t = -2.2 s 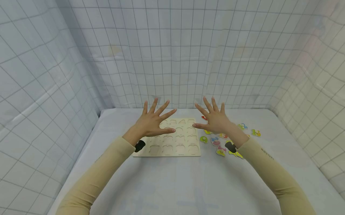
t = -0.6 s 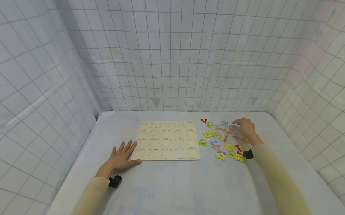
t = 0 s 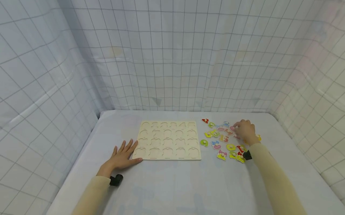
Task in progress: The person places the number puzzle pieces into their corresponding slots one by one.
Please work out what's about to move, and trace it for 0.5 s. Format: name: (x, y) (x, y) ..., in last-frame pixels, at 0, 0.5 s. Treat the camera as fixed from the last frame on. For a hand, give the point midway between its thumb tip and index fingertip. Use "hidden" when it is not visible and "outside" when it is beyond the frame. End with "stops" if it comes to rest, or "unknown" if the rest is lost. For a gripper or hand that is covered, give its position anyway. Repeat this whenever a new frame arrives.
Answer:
pink number 0 piece: (233, 128) (218, 121)
right hand: (227, 129) (215, 122)

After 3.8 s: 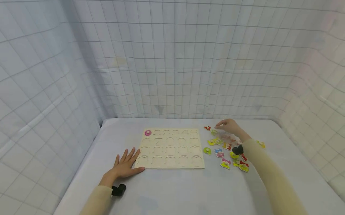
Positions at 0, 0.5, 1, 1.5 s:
orange-red number 1 piece: hidden (230, 138) (230, 138) (223, 132)

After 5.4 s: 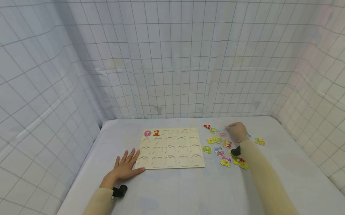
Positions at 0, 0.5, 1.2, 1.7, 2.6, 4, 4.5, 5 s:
blue number 2 piece: (226, 128) (224, 125) (189, 125) (167, 130) (165, 132) stops
right hand: (221, 128) (218, 125) (184, 125) (162, 130) (160, 132) (209, 129) stops

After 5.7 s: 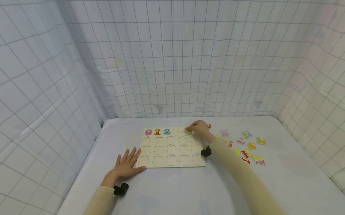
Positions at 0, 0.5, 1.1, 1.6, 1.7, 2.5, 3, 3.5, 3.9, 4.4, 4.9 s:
green number 3 piece: (188, 130) (177, 131) stops
red number 4 piece: (209, 126) (209, 126) (209, 126) (209, 126) (209, 126) (208, 125) (209, 126) (207, 126) (194, 128) (185, 131) (184, 131)
right hand: (182, 129) (171, 131) (170, 131) (172, 130) (176, 128) (202, 126) (203, 126) (200, 125) (188, 128) (179, 130) (178, 132)

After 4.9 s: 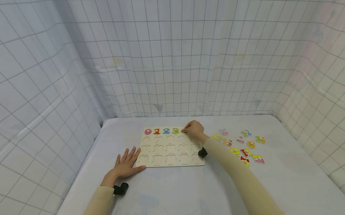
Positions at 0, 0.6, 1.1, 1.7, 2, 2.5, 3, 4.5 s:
right hand: (177, 131) (178, 131) (180, 130) (203, 124) (213, 128) (220, 132) (240, 135) (234, 136)

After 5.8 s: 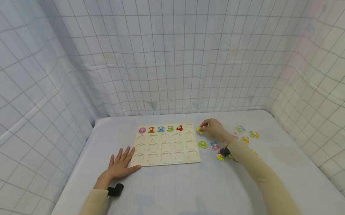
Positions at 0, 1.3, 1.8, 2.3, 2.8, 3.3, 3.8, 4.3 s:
yellow number 5 piece: (200, 130) (188, 127) stops
right hand: (194, 129) (183, 127) (184, 126) (197, 140) (198, 144) (198, 142) (197, 143) (194, 140)

